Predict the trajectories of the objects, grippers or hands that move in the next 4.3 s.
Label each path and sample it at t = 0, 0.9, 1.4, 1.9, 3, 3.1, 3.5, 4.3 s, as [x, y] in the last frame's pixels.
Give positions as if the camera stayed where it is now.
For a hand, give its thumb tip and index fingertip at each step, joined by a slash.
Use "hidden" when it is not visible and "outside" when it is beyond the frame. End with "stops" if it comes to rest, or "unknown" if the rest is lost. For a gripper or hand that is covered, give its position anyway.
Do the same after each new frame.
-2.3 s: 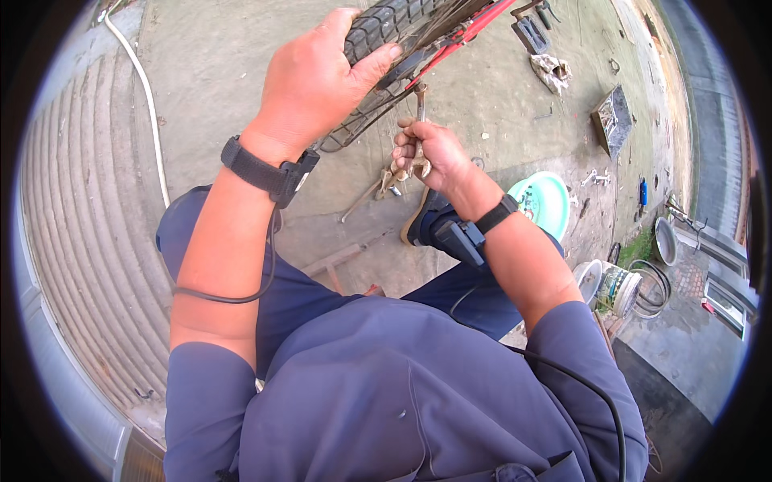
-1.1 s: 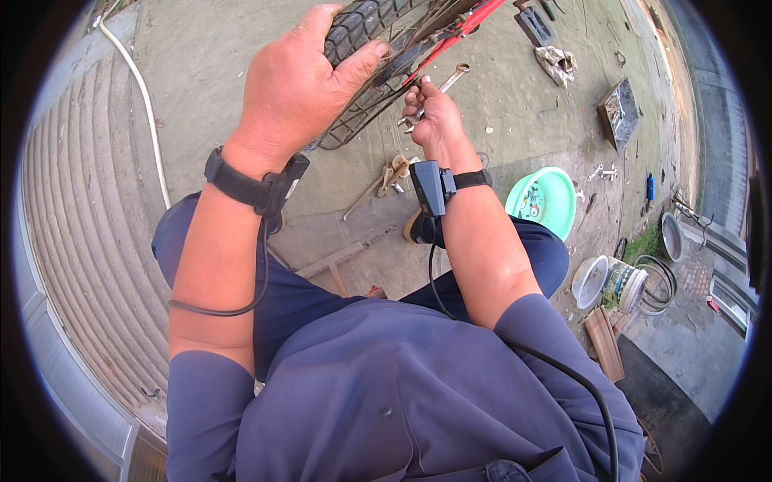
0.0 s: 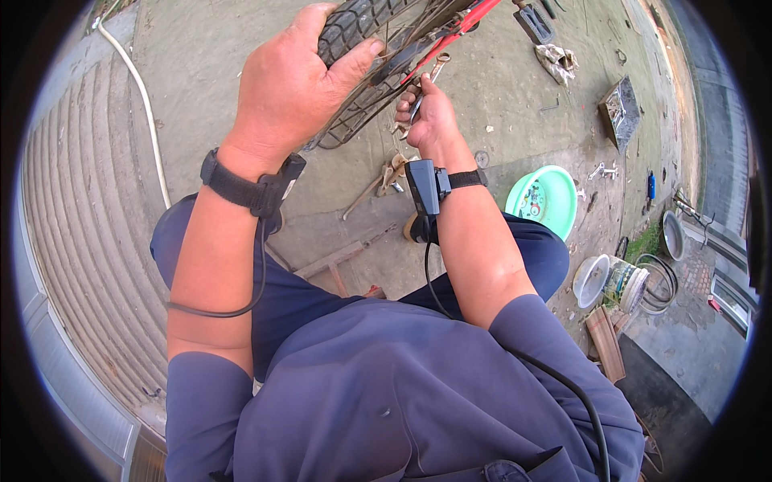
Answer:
silver combination wrench: [421, 96] [427, 87] [422, 100] [421, 122] [397, 125] [396, 126] [393, 126] [429, 79]
right hand: [424, 74]/[412, 87] [421, 74]/[414, 86] [427, 82]/[403, 89] [424, 113]/[409, 111] [402, 110]/[387, 115] [402, 109]/[387, 114] [392, 116]/[383, 120] [425, 87]/[428, 80]

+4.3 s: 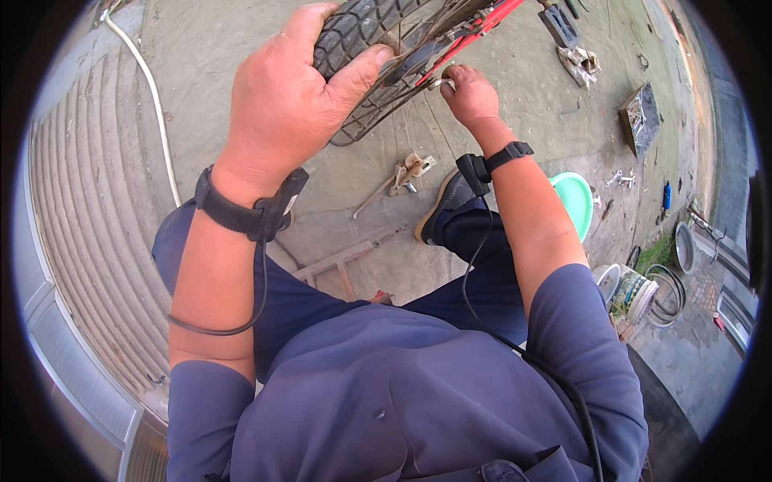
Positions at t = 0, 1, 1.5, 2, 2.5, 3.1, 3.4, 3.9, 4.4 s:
silver combination wrench: [446, 82] [466, 109] [405, 133] [453, 103] [452, 113] [393, 161] [380, 169] stops
red bicycle: [410, 36] [433, 20] [425, 28] [413, 32] [408, 43] [389, 48] [388, 50] [394, 45] [396, 43]
black wire bicycle rack: [362, 118] [117, 397] hidden [299, 99] [424, 112] [414, 91] [415, 95] [374, 114] [375, 112]
left hand: [382, 54]/[343, 14] [395, 53]/[353, 16] [395, 54]/[354, 15] [383, 56]/[341, 17] [380, 58]/[340, 21] [356, 54]/[320, 20] [356, 55]/[322, 20] [374, 57]/[335, 20] [384, 56]/[342, 20]
right hand: [442, 86]/[446, 79] [480, 102]/[473, 113] [391, 139]/[389, 139] [432, 108]/[435, 112] [435, 116]/[436, 121] [383, 171]/[387, 183] [390, 147]/[402, 142] [397, 81]/[424, 79] [404, 82]/[421, 73]

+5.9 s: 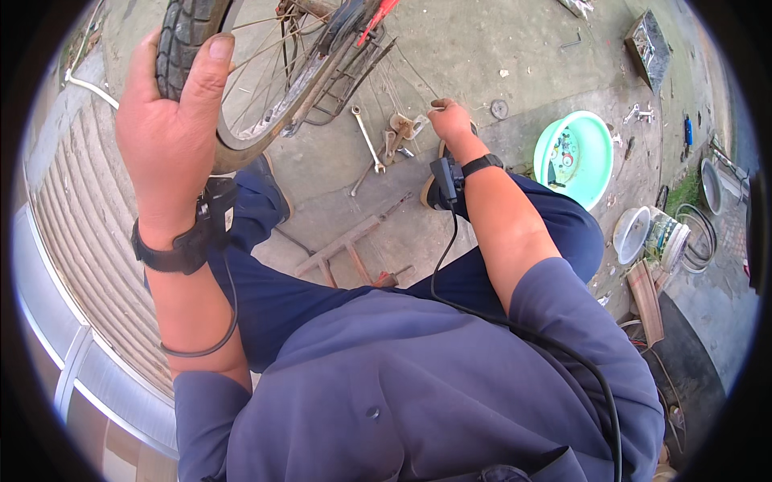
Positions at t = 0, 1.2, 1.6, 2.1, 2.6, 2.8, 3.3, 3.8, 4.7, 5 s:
red bicycle: [308, 18] [319, 7] stops
rusty kickstand with spring: [393, 140] [429, 118] [466, 181] [362, 160] [335, 96] [335, 93] [343, 82] [347, 88] [351, 76] [351, 70]
black wire bicycle rack: [340, 87] [340, 87] [340, 87] [340, 87] [340, 87] [375, 77] [377, 78] [380, 79] [385, 79] [387, 79]
left hand: [224, 40]/[200, 29] [232, 41]/[192, 24] [245, 144]/[176, 106] [340, 171]/[343, 165] [329, 140]/[320, 145] [327, 135]/[314, 136] [331, 120]/[318, 117] [335, 133]/[320, 130] [343, 112]/[334, 106] [338, 106]/[332, 101]
right hand: [425, 110]/[431, 102] [452, 97]/[447, 96] [487, 76]/[473, 75] [379, 77]/[361, 77] [372, 60]/[374, 41] [357, 48]/[357, 36] [352, 49]/[360, 47] [357, 53]/[361, 49] stops

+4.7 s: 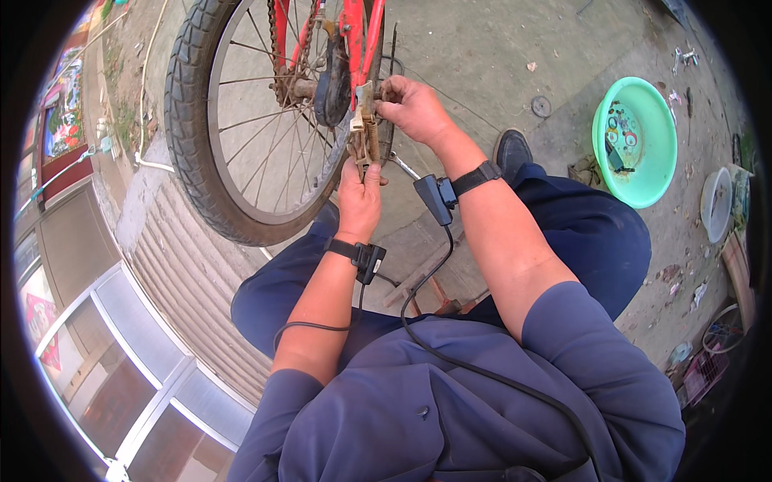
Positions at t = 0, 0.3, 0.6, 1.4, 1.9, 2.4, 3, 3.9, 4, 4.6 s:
left hand: [376, 163]/[370, 158] [370, 159]/[366, 154] [366, 154]/[362, 151] [368, 150]/[364, 146] [367, 150]/[363, 146] [363, 152]/[359, 151] [364, 151]/[359, 147] [363, 150]/[356, 143] [362, 149]/[354, 142] [285, 228]/[247, 209]
right hand: [376, 107]/[379, 100] [374, 107]/[377, 99] [373, 108]/[378, 99] [369, 108]/[373, 100] [366, 105]/[369, 98] [367, 106]/[370, 99] [370, 104]/[371, 88] [363, 102]/[364, 96] stops

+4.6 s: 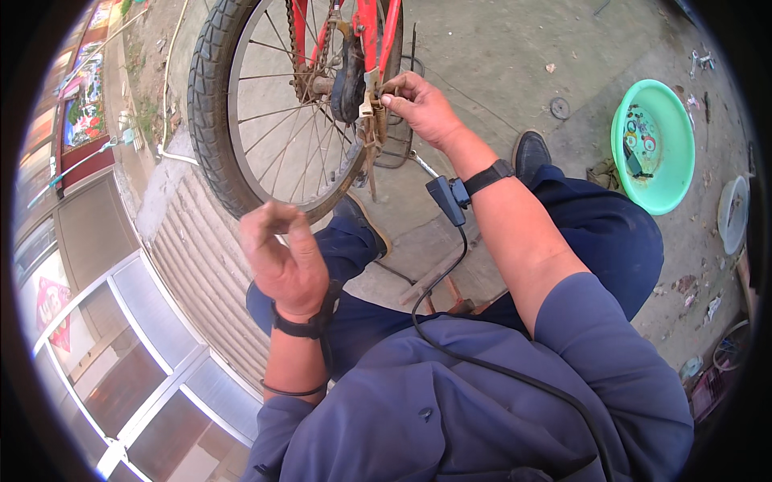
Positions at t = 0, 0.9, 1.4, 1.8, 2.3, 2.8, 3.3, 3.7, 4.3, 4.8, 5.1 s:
red bicycle: [322, 86] [322, 86] [322, 86] [322, 87] [327, 72] stops
rusty kickstand with spring: [372, 127] [370, 125] [370, 126] [368, 128] [361, 131] stops
black wire bicycle rack: [398, 133] [397, 131] [397, 129] [403, 128] [412, 95] [414, 92] [410, 92] stops
left hand: [302, 219]/[265, 198] [241, 157]/[234, 148] [224, 110]/[175, 84] outside outside outside stops
right hand: [380, 99]/[382, 92] [381, 102]/[382, 95] [380, 102]/[382, 99] [377, 104]/[378, 100] [372, 107]/[373, 102] [373, 108]/[374, 101] [375, 110]/[389, 100] [379, 112]/[389, 124] [381, 104]/[376, 118] [372, 115]/[366, 119] [370, 116]/[363, 119]

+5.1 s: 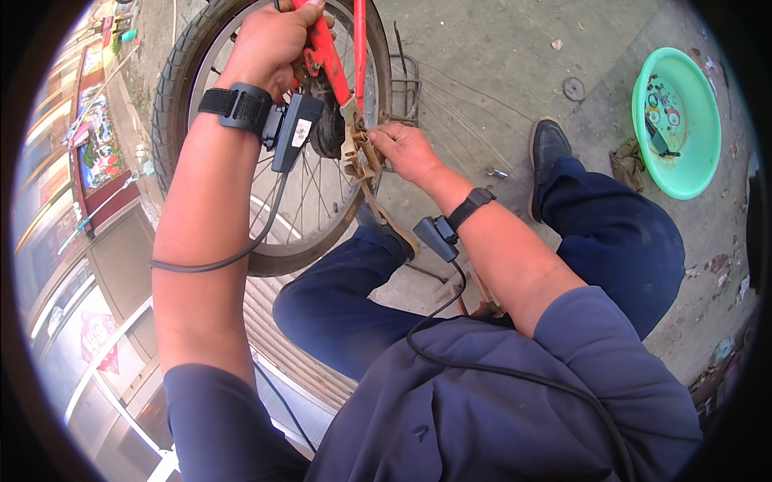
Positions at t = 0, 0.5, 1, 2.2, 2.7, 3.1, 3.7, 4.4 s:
red bicycle: [314, 99] [315, 99] [314, 93] [347, 98] [361, 95] [365, 104] [362, 103] [350, 98]
rusty kickstand with spring: [361, 154] [362, 154] [364, 153] [390, 146] [391, 148] [390, 151] [391, 149] [385, 147]
black wire bicycle rack: [403, 105] [402, 103] [399, 103] [365, 182] [364, 168] [363, 167] [366, 166] [370, 168]
left hand: [318, 0]/[321, 12] [320, 1]/[322, 14] [315, 1]/[304, 4] [230, 176]/[263, 155] [269, 135]/[285, 117] [286, 129]/[291, 114] [280, 126]/[289, 117] [224, 177]/[226, 165]
right hand: [366, 136]/[362, 137] [364, 132]/[362, 138] [367, 124]/[355, 126] [380, 102]/[395, 98] [377, 103]/[396, 97] [374, 109]/[385, 100] [376, 107]/[396, 103] [365, 103]/[377, 97]

